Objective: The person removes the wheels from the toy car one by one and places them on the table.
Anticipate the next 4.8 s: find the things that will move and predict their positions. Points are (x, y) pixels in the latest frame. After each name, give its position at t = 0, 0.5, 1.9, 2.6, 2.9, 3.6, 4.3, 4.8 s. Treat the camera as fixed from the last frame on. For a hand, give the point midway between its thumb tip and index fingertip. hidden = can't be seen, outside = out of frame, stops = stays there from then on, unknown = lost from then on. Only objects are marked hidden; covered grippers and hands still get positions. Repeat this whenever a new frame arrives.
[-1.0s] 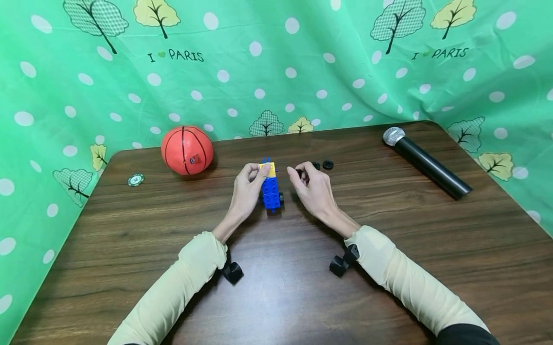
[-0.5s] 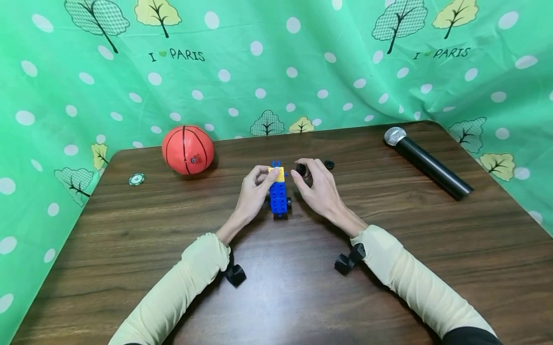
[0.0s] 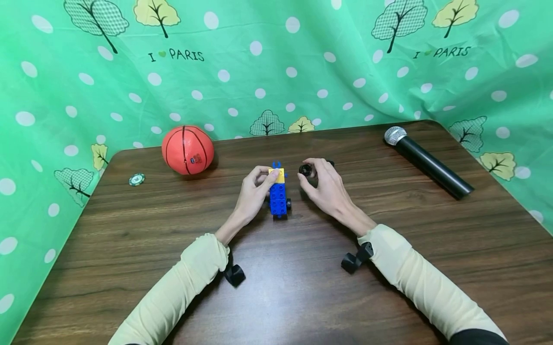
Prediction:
blue and yellow toy car: (277, 191) (277, 191) (276, 191) (276, 191) (276, 192) (276, 191) (278, 180) (282, 174)
black toy wheel: (306, 170) (319, 169) (345, 162) stops
right hand: (311, 169) (326, 169) (352, 160) (350, 162) (349, 161) (329, 173) (297, 191) (302, 181)

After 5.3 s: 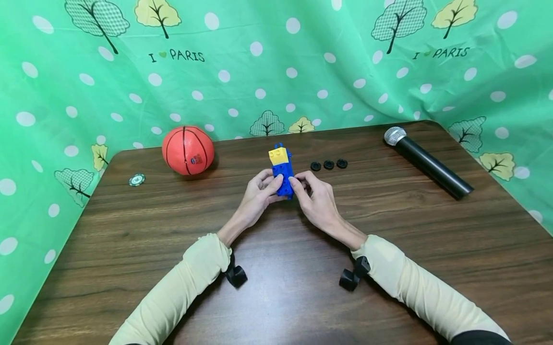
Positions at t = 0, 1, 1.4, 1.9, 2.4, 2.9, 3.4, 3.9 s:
right hand: (300, 181) (301, 185) (300, 188) (302, 189) (304, 181) (303, 184) (311, 181) (320, 179)

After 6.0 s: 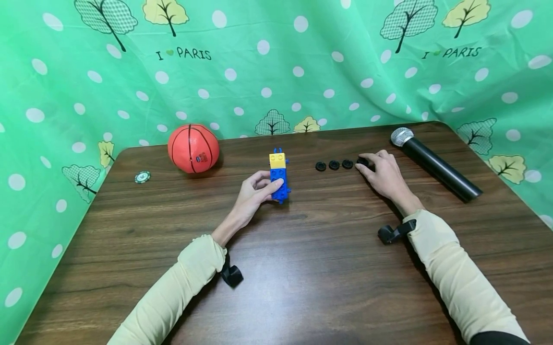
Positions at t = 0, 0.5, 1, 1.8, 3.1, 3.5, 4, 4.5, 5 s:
blue and yellow toy car: (279, 176) (280, 177) (278, 176) (285, 202) (287, 201) (281, 195) (276, 189) (272, 183) hidden
left hand: (288, 179) (287, 179) (286, 178) (290, 200) (275, 203) (270, 196) (266, 189) (263, 183) unknown
right hand: (369, 160) (370, 159) (371, 157) (310, 200) (315, 202) (307, 196) (301, 188) (296, 181) unknown

